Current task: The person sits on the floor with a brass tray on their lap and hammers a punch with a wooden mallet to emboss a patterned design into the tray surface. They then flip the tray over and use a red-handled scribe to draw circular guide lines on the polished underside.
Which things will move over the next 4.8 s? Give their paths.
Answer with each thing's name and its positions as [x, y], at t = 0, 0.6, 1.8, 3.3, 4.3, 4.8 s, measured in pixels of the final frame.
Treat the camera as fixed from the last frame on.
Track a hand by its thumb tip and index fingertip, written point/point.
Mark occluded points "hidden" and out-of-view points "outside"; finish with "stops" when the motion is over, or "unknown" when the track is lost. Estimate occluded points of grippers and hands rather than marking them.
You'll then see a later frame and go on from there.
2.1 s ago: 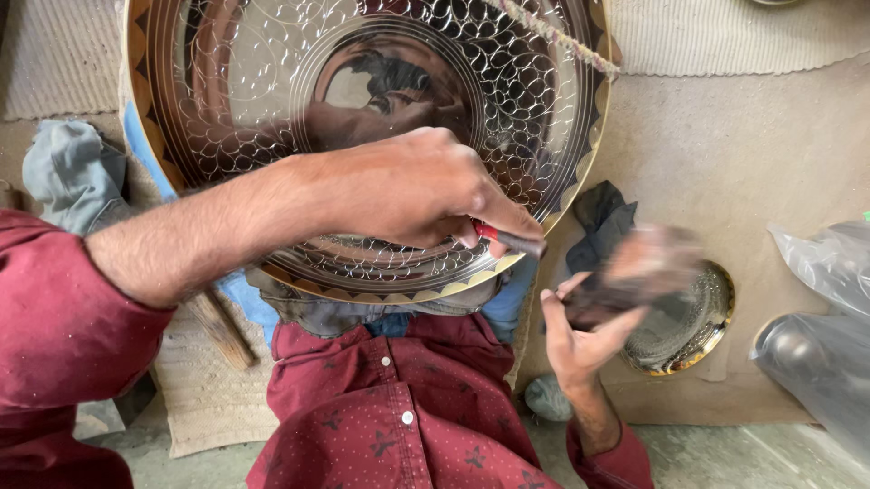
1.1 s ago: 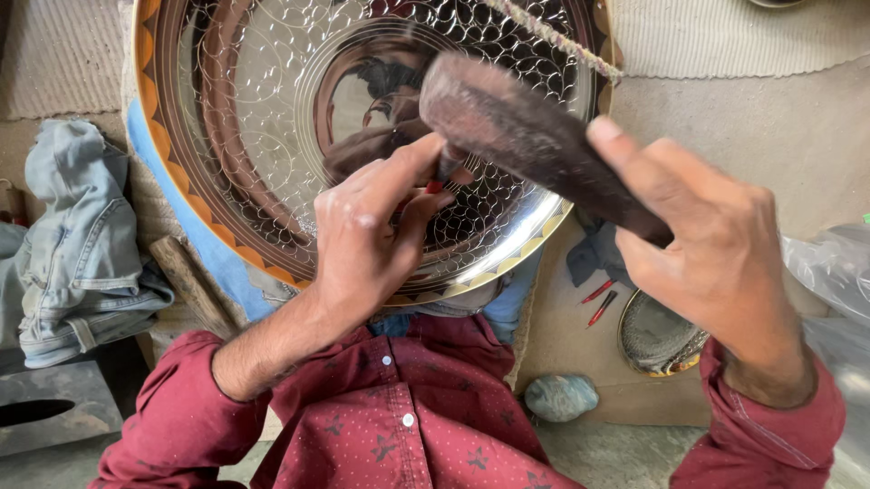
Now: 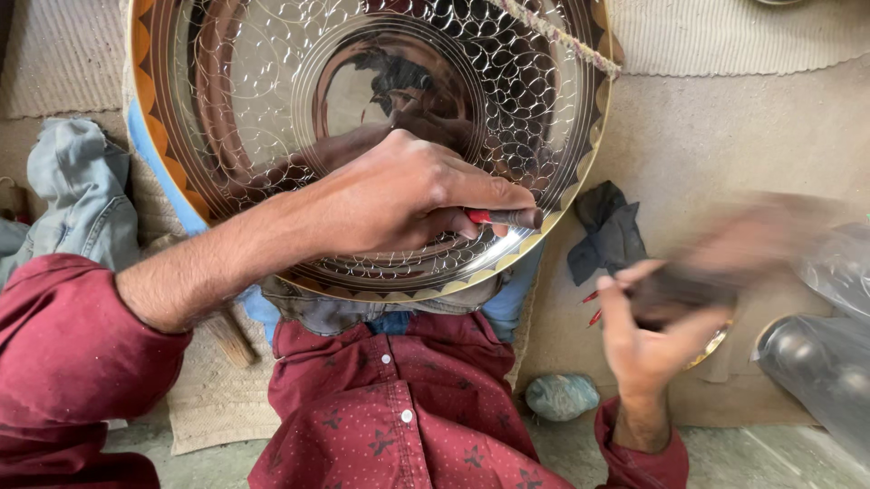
dark wooden mallet: [720, 261] [611, 329] [565, 248] [609, 217] [577, 223] [616, 320]
metal punch with red band: [498, 217] [496, 266] [490, 227] [455, 186] [487, 212] [497, 267]
left hand: [467, 229]/[533, 198] [470, 269]/[541, 279] [459, 234]/[531, 211] [454, 206]/[462, 154] [462, 231]/[511, 181] [455, 266]/[532, 263]
right hand: [606, 274]/[707, 257] [558, 290]/[588, 291] [568, 272]/[605, 261] [534, 259]/[608, 228] [597, 280]/[632, 229] [566, 296]/[595, 291]

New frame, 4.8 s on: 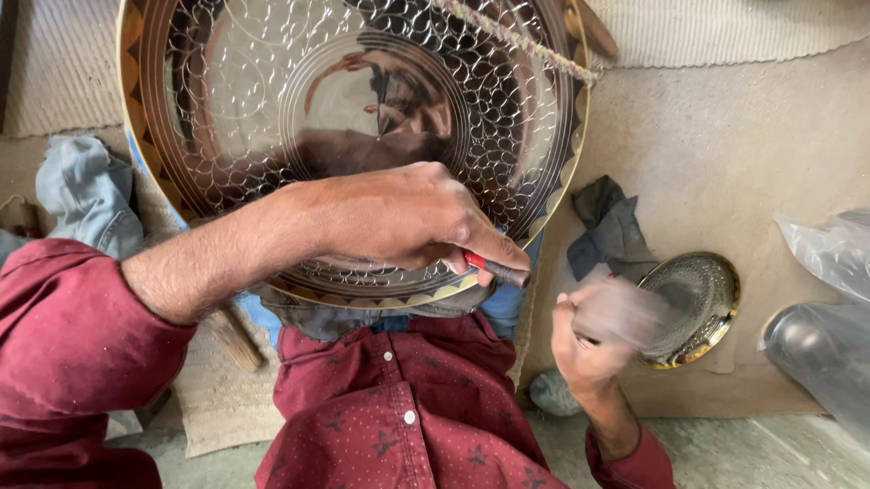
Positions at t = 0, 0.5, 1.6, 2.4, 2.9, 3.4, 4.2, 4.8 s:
dark wooden mallet: [614, 315] [724, 269] [551, 156] [645, 201] [581, 219] [616, 250] [592, 191] [549, 129]
metal punch with red band: [492, 268] [485, 224] [442, 193] [470, 214] [465, 210] [450, 188] [459, 207] [421, 192]
left hand: [451, 267]/[526, 263] [452, 240]/[516, 199] [434, 212]/[450, 167] [432, 230]/[492, 187] [430, 224]/[484, 185] [441, 215]/[463, 156] [440, 220]/[474, 173] [432, 212]/[413, 164]
right hand: [565, 293]/[593, 287] [589, 280]/[702, 261] [612, 224]/[611, 151] [589, 272]/[642, 207] [571, 268]/[628, 217] [529, 263]/[602, 241] [585, 257]/[642, 189] [627, 193]/[634, 118]

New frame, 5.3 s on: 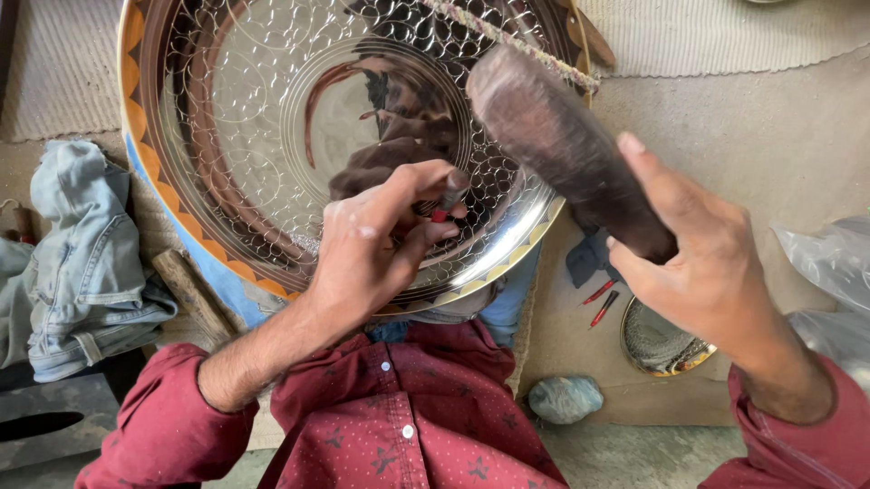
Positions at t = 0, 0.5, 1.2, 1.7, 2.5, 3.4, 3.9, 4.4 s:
dark wooden mallet: [571, 152] [586, 238] [569, 361] [589, 258] [560, 185] [539, 128] [541, 197] [609, 272]
metal punch with red band: [447, 201] [486, 232] [486, 309] [474, 229] [452, 217] [414, 207] [461, 223] [493, 264]
left hand: [440, 223]/[447, 172] [456, 252]/[503, 208] [460, 301]/[523, 319] [448, 244]/[492, 194] [427, 236]/[457, 185] [431, 231]/[406, 182] [450, 245]/[469, 199] [459, 271]/[528, 242]
right hand: [614, 234]/[632, 136] [601, 296]/[636, 240] [553, 319]/[568, 319] [574, 292]/[627, 272] [600, 262]/[621, 180] [635, 204]/[611, 103] [621, 256]/[583, 180] [575, 308]/[642, 267]

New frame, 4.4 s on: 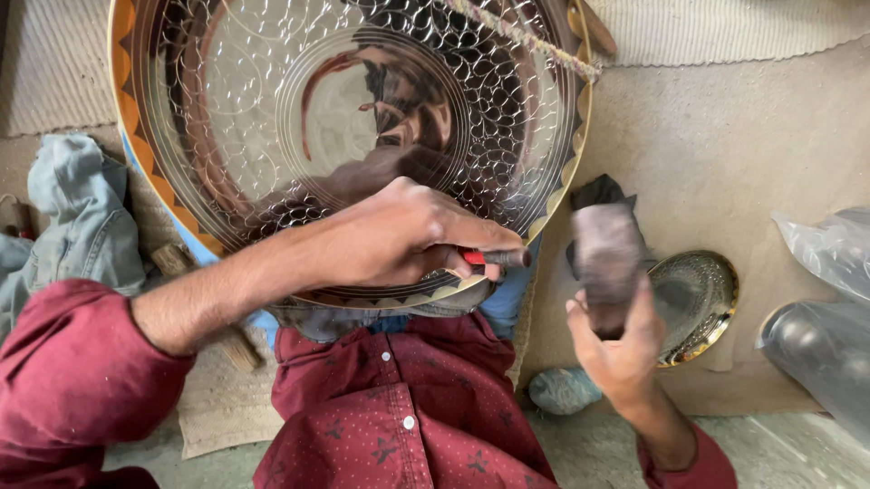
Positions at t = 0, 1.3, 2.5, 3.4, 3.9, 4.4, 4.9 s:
dark wooden mallet: [608, 265] [537, 99] [578, 161] [587, 293] [569, 247] [541, 158] [540, 155]
metal punch with red band: [491, 257] [407, 210] [458, 214] [493, 286] [480, 254] [430, 214] [434, 219]
left hand: [456, 264]/[525, 235] [419, 235]/[399, 187] [444, 239]/[459, 183] [453, 288]/[526, 276] [463, 271]/[509, 233] [431, 245]/[434, 184] [436, 238]/[434, 187]
right hand: [574, 301]/[640, 260] [595, 205]/[593, 70] [594, 257]/[622, 140] [578, 312]/[629, 310] [583, 296]/[616, 248] [601, 222]/[591, 126] [623, 224]/[580, 125]

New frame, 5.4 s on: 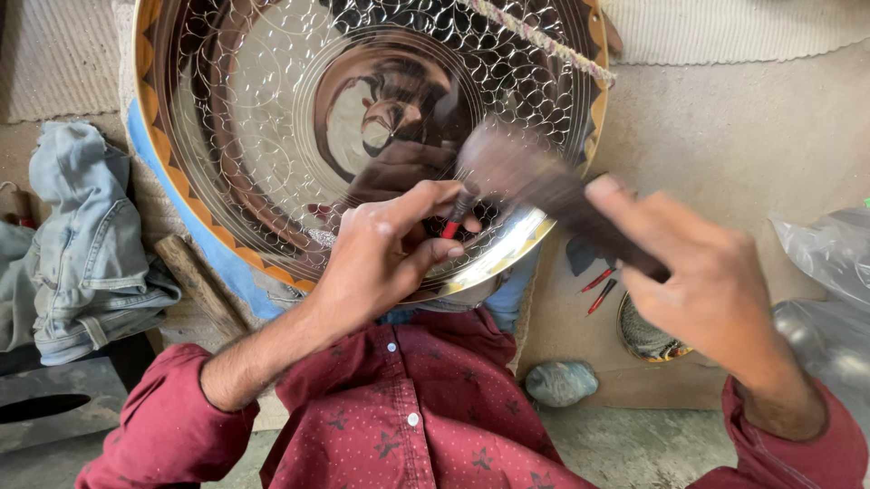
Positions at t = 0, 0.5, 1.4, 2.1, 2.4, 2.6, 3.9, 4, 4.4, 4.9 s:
dark wooden mallet: [560, 197] [602, 245] [633, 361] [583, 305] [695, 352] [571, 300] [532, 172] [533, 148] [576, 198] [612, 228]
metal punch with red band: [455, 217] [488, 245] [489, 305] [490, 277] [489, 277] [489, 282] [414, 215] [412, 216] [466, 228] [485, 248]
left hand: [452, 249]/[460, 188] [467, 269]/[513, 221] [454, 306]/[524, 318] [462, 283]/[531, 263] [448, 275]/[526, 266] [451, 285]/[523, 272] [425, 246]/[406, 184] [425, 246]/[406, 184] [460, 259]/[472, 195] [461, 268]/[509, 216]
right hand: [627, 264]/[603, 188] [585, 312]/[626, 239] [579, 324]/[608, 317] [564, 322]/[616, 317] [588, 330]/[702, 337] [569, 328]/[597, 313] [621, 226]/[580, 152] [611, 226]/[590, 131] [629, 255]/[624, 184] [600, 291]/[643, 209]

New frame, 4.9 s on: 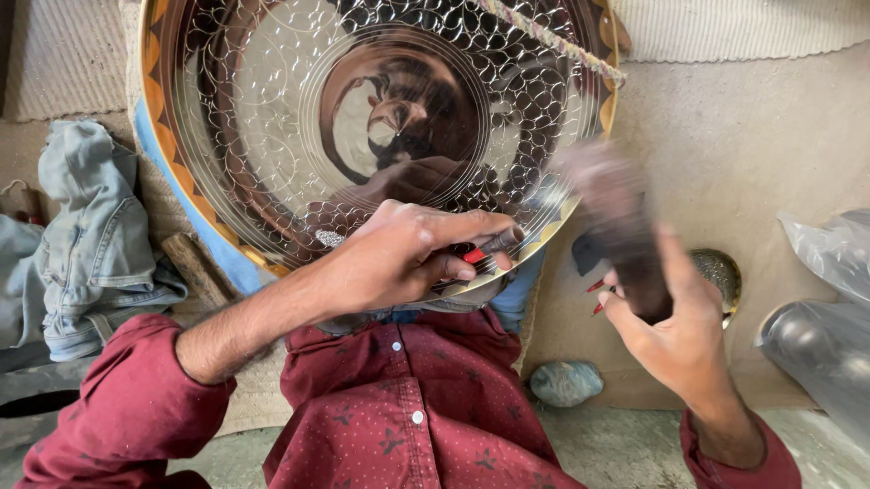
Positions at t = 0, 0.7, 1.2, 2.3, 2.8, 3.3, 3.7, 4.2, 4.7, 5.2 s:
dark wooden mallet: [618, 228] [572, 279] [558, 277] [534, 215] [537, 219] [585, 198] hidden hidden hidden hidden
metal punch with red band: [489, 247] [482, 270] [482, 275] [431, 225] [435, 229] [83, 207] hidden hidden hidden hidden
left hand: [466, 267]/[514, 216] [453, 283]/[515, 252] [449, 280]/[515, 265] [433, 253]/[436, 197] [435, 250]/[469, 195] [68, 166]/[48, 142] [233, 193]/[221, 197] [270, 198]/[264, 202] [286, 206]/[284, 211] [239, 185]/[245, 189]
right hand: [606, 292]/[651, 209] [582, 325]/[602, 288] [566, 322]/[593, 283] [618, 269]/[571, 197] [592, 287]/[580, 209] [540, 212]/[609, 164] [526, 220]/[585, 179] [528, 222]/[579, 187] [530, 221]/[576, 191] [539, 204]/[585, 173]

